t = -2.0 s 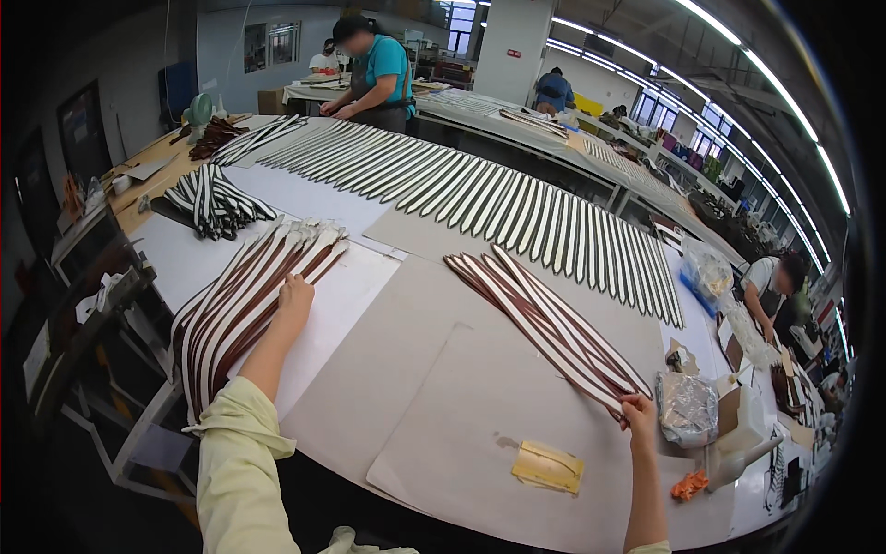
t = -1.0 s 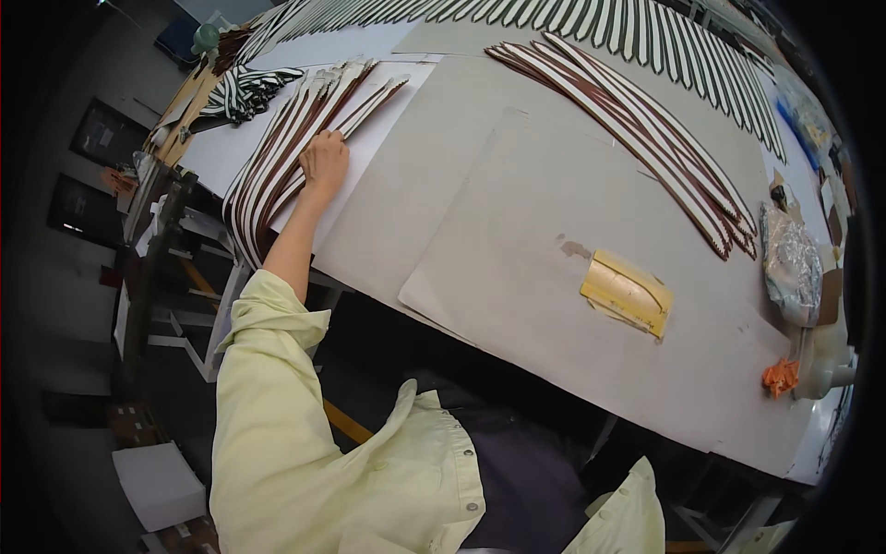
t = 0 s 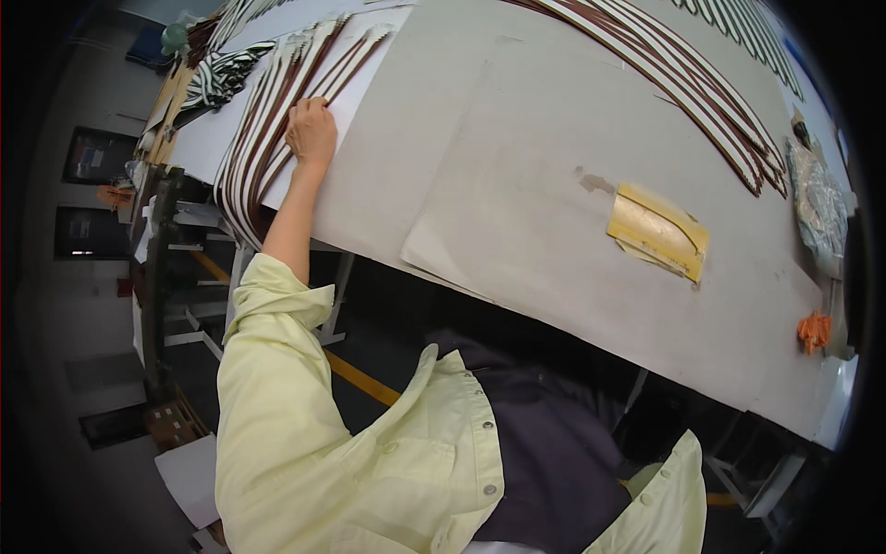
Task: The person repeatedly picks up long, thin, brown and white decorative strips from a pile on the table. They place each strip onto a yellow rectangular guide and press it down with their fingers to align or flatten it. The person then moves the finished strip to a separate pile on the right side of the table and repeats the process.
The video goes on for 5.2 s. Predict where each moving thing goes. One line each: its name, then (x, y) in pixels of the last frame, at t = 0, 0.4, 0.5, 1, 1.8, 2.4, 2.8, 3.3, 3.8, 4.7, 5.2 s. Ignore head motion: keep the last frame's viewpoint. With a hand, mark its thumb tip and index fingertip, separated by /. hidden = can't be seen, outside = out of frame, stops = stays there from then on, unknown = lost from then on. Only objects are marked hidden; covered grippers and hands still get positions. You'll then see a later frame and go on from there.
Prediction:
brown and white strip: (288, 150) (287, 153) (297, 153) (289, 154) (290, 139) (310, 131) (282, 166) (401, 196) (552, 169) (573, 177) (559, 177)
left hand: (321, 107)/(322, 102) (321, 107)/(322, 102) (323, 108)/(324, 103) (323, 107)/(324, 101) (334, 92)/(324, 86) (339, 106)/(341, 96) (330, 158)/(326, 140) (277, 214)/(265, 201) (649, 211)/(648, 201) (637, 217)/(640, 205) (625, 241)/(645, 206)
right hand: (646, 387)/(651, 375) (651, 391)/(658, 379) (651, 392)/(659, 380) (654, 392)/(664, 380) (681, 397)/(696, 387) (627, 198)/(639, 179) (358, 107)/(362, 120) (623, 210)/(596, 219) (631, 240)/(619, 228) (639, 278)/(671, 254) (651, 282)/(668, 254)

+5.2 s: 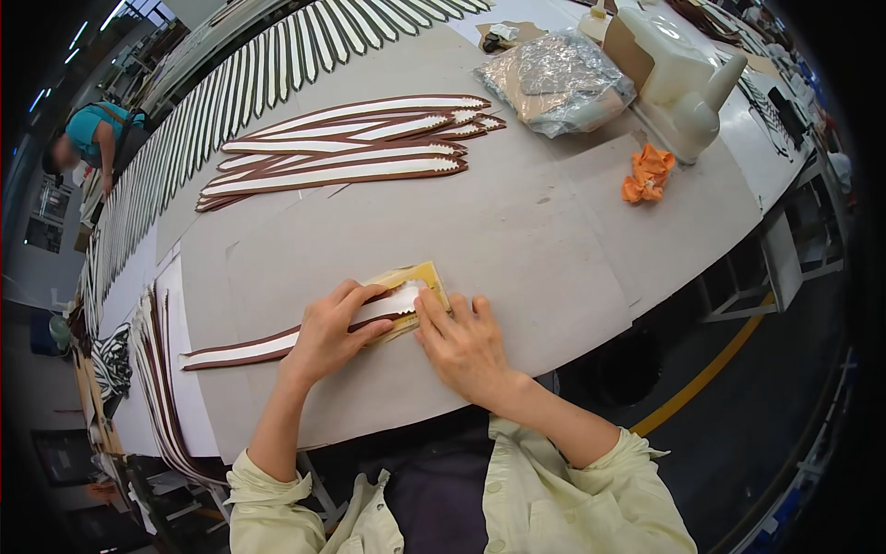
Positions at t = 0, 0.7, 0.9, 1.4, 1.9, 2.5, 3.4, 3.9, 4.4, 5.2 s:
left hand: (387, 327)/(380, 289) (373, 322)/(384, 296) (364, 324)/(374, 302) (413, 291)/(410, 275) (412, 289)/(414, 279) (399, 314)/(411, 284) (391, 326)/(404, 290) (381, 360)/(392, 324) (394, 351)/(406, 308) (406, 347)/(414, 305)
right hand: (431, 335)/(424, 304) (427, 332)/(426, 301) (427, 332)/(428, 301) (431, 326)/(426, 299) (433, 319)/(427, 299) (439, 329)/(426, 294) (439, 327)/(421, 303) (424, 315)/(425, 302) (421, 300)/(425, 295) (431, 291)/(438, 289)

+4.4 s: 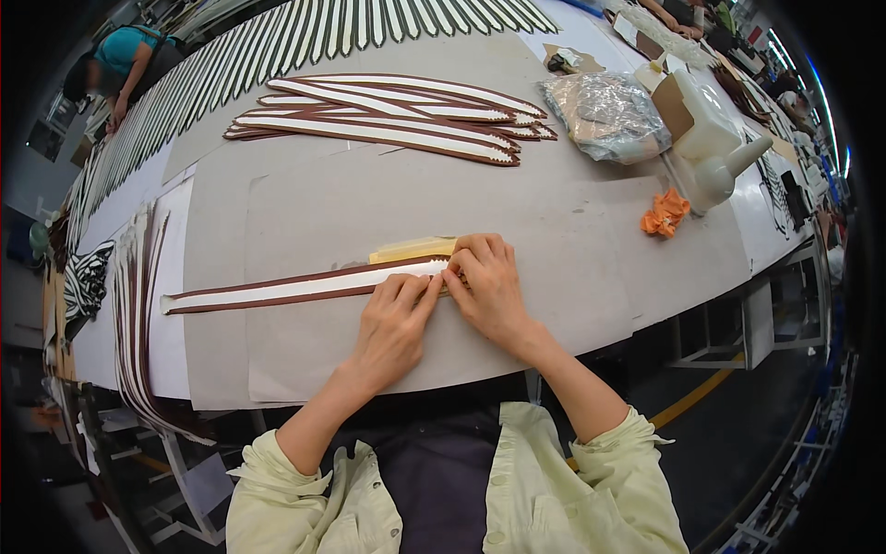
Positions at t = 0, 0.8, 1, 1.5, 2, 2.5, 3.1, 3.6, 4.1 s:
brown and white strip: (307, 287) (312, 286) (313, 287) (316, 286) (312, 287) (313, 285) (289, 287) (275, 249) (219, 268)
left hand: (411, 317)/(435, 276) (424, 315)/(443, 275) (425, 312)/(445, 272) (429, 308)/(449, 267) (418, 311)/(431, 276) (417, 313)/(432, 274) (396, 281)/(386, 254) (351, 174)/(330, 165) (108, 259)/(104, 260)
right hand: (448, 273)/(455, 268) (459, 267)/(467, 266) (458, 264)/(468, 264) (477, 265)/(470, 250) (475, 295)/(466, 267) (479, 295)/(469, 261) (461, 302)/(450, 269) (452, 314)/(448, 271) (429, 290)/(421, 280)

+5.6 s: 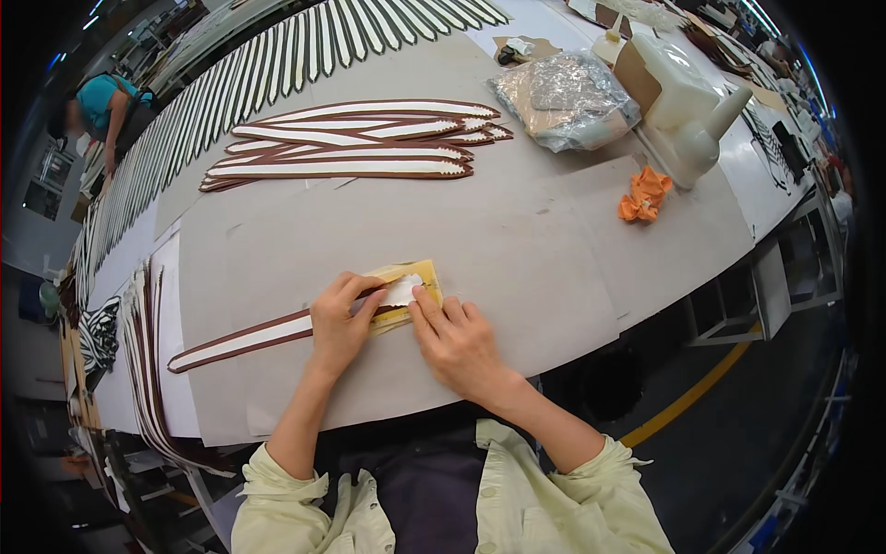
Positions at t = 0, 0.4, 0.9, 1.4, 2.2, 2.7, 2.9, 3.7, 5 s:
left hand: (380, 292)/(378, 282) (381, 294)/(380, 284) (381, 316)/(375, 285) (355, 318)/(367, 297) (400, 285)/(414, 271) (392, 295)/(410, 279) (396, 308)/(409, 279) (376, 317)/(388, 282) (385, 340)/(396, 302)
right hand: (428, 335)/(419, 303) (429, 335)/(418, 296) (438, 326)/(423, 290) (441, 325)/(425, 292) (426, 308)/(422, 295) (433, 314)/(425, 293) (433, 321)/(425, 294) (431, 322)/(421, 301) (411, 291)/(416, 286)

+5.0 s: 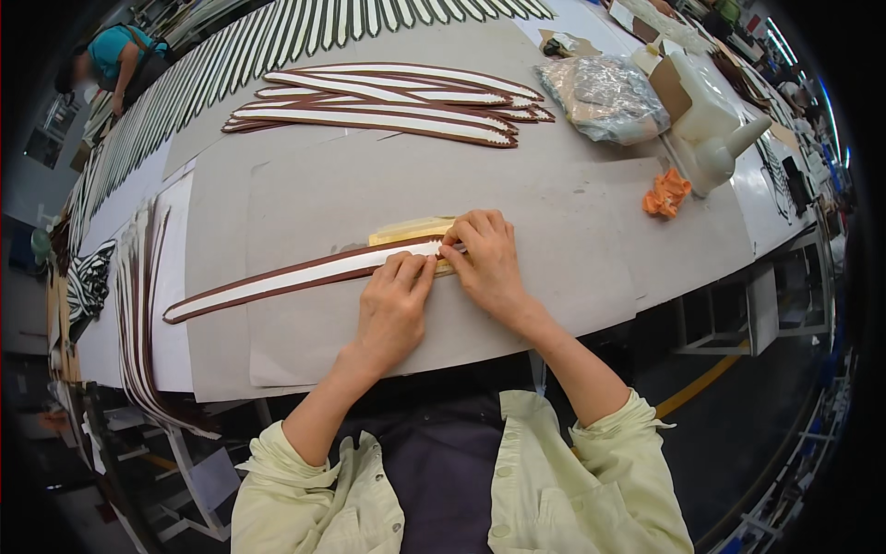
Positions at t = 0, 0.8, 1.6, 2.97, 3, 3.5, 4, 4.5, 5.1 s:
brown and white strip: (306, 274) (305, 275) (308, 275) (307, 273) (305, 274) (299, 271) (283, 283) (342, 107) (375, 111)
brown and white strip: (150, 305) (150, 305) (150, 305) (150, 305) (150, 305) (150, 305) (150, 305) (150, 305) (161, 324)
left hand: (414, 296)/(432, 258) (420, 297)/(441, 254) (425, 288)/(451, 249) (438, 277)/(442, 243) (438, 277)/(442, 243) (403, 278)/(404, 243) (349, 283)/(342, 259) (187, 181)/(179, 160) (174, 259)/(163, 259)
right hand: (445, 250)/(452, 245) (441, 245)/(450, 235) (481, 273)/(467, 246) (473, 277)/(456, 243) (470, 281)/(449, 245) (479, 277)/(459, 246) (423, 254)/(403, 241) (456, 119)/(443, 104) (493, 261)/(482, 246)

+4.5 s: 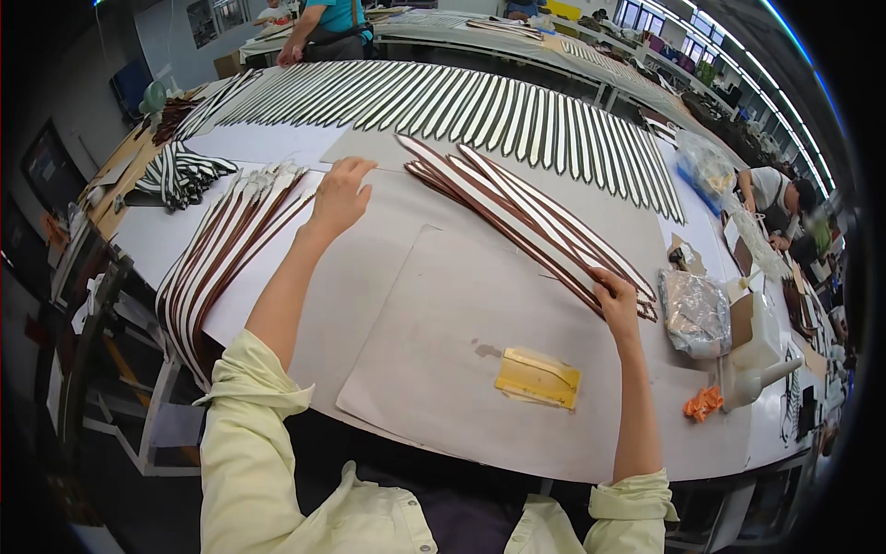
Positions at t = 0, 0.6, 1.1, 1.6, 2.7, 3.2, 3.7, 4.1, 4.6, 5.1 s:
brown and white strip: (515, 222) (537, 243) stops
brown and white strip: (235, 271) (240, 273) (242, 315) (321, 466) (484, 348) (495, 350) (501, 353) (501, 358) (493, 359) (491, 360)
left hand: (368, 188)/(374, 166) (288, 231)/(277, 222) (299, 298)/(293, 289) (316, 493)/(301, 459) (534, 364)/(531, 359) (530, 368)/(527, 364) (533, 372)/(530, 368) (523, 393)/(535, 367) stops
right hand: (596, 288)/(593, 271) (574, 408)/(573, 394) (536, 417)/(538, 398) (464, 432)/(460, 426) (564, 419)/(571, 403) (539, 426)/(552, 398) (538, 425)/(553, 398) (537, 421)/(552, 395) (542, 420)/(556, 394) (544, 420)/(558, 395)

